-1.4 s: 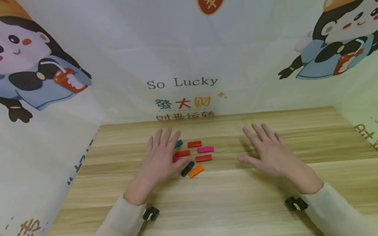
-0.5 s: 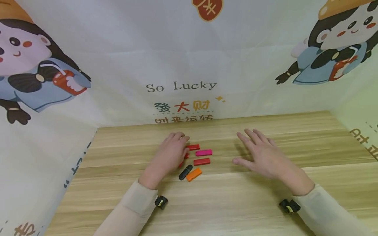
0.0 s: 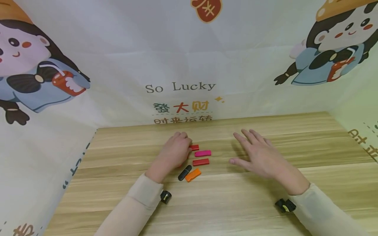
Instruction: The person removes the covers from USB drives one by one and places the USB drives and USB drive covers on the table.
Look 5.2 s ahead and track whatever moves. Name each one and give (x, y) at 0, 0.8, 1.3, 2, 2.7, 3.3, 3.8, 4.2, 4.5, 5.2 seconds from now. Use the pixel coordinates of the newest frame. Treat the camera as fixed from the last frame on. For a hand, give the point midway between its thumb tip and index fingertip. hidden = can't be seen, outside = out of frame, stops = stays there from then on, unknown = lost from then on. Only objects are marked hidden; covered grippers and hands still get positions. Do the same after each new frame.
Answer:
red USB drive: (193, 147) (193, 148) (194, 147) (200, 149) (211, 154) (213, 154) stops
red USB drive cover: (197, 147) (197, 148) (198, 146) (205, 149) (216, 153) (219, 154) stops
left hand: (186, 146) (186, 148) (188, 146) (194, 149) (203, 153) (206, 153) (208, 153) stops

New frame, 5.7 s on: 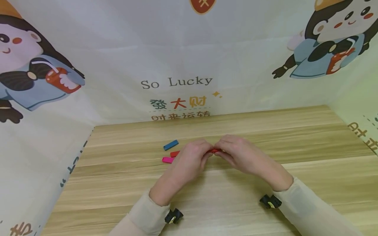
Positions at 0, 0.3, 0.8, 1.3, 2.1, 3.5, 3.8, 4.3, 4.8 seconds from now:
red USB drive: (211, 151) (212, 150) (213, 151) (212, 149) (210, 147) (218, 127) (221, 124) (226, 127) (227, 130)
red USB drive cover: (219, 150) (219, 150) (220, 150) (220, 149) (225, 147) (234, 150) (234, 151) (236, 153) (237, 153)
left hand: (208, 149) (208, 149) (208, 149) (207, 149) (205, 147) (211, 126) (212, 123) (216, 126) (217, 127)
right hand: (208, 150) (208, 151) (209, 151) (209, 149) (215, 146) (225, 150) (225, 150) stops

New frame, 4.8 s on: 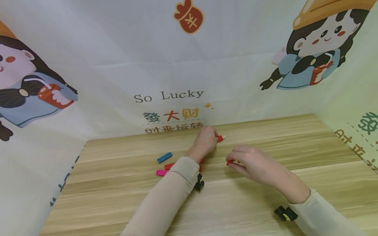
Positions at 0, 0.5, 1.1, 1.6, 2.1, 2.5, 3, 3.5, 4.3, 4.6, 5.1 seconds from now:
red USB drive cover: (230, 162) (230, 160) (231, 151) (229, 144) (227, 140) stops
left hand: (211, 136) (210, 133) (205, 133) (200, 144) (191, 155) (186, 163) (185, 170) (184, 172) (167, 158) (163, 153) (161, 152)
right hand: (220, 161) (221, 159) (222, 150) (222, 144) (220, 139) (219, 139) (219, 139) (219, 139) (218, 140) (215, 145) (215, 157)

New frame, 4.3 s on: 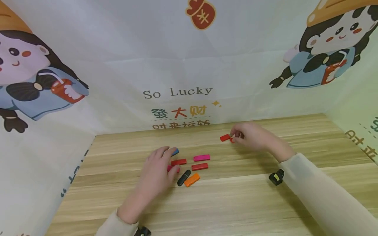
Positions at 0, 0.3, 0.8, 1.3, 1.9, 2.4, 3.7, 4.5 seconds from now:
blue USB drive: (173, 153) (173, 153) (173, 153) (173, 153) (173, 153) (174, 153) (199, 155) (212, 159)
blue USB drive cover: (177, 151) (177, 151) (177, 151) (177, 151) (177, 152) (178, 151) (203, 154) (218, 157)
left hand: (174, 154) (169, 149) (168, 149) (168, 151) (168, 152) (169, 152) (192, 154) (205, 157)
right hand: (225, 137) (222, 143) (221, 155) (221, 161) (220, 163) (220, 159) (211, 152) (208, 154)

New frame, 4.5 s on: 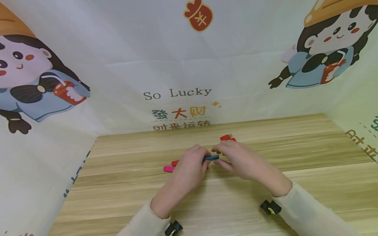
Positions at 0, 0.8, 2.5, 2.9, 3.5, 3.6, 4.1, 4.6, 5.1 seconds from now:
blue USB drive cover: (217, 157) (219, 156) (218, 160) (219, 159) (220, 159) (220, 159) (221, 157) (221, 156) (225, 154)

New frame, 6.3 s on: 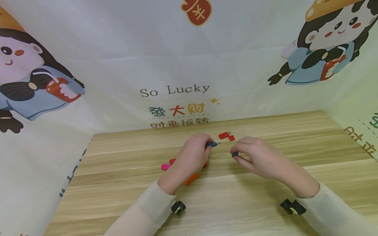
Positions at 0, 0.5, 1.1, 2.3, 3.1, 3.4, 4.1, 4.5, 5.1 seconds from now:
blue USB drive: (213, 144) (221, 141) (229, 139) (236, 143) stops
blue USB drive cover: (234, 155) (239, 155) (241, 158) (245, 158) (244, 151) (243, 148) stops
left hand: (206, 144) (213, 141) (221, 138) (226, 141) (226, 139) (223, 139) (211, 143) (204, 146) (191, 152)
right hand: (225, 154) (229, 155) (231, 157) (234, 156) (234, 150) (234, 148) (234, 145) stops

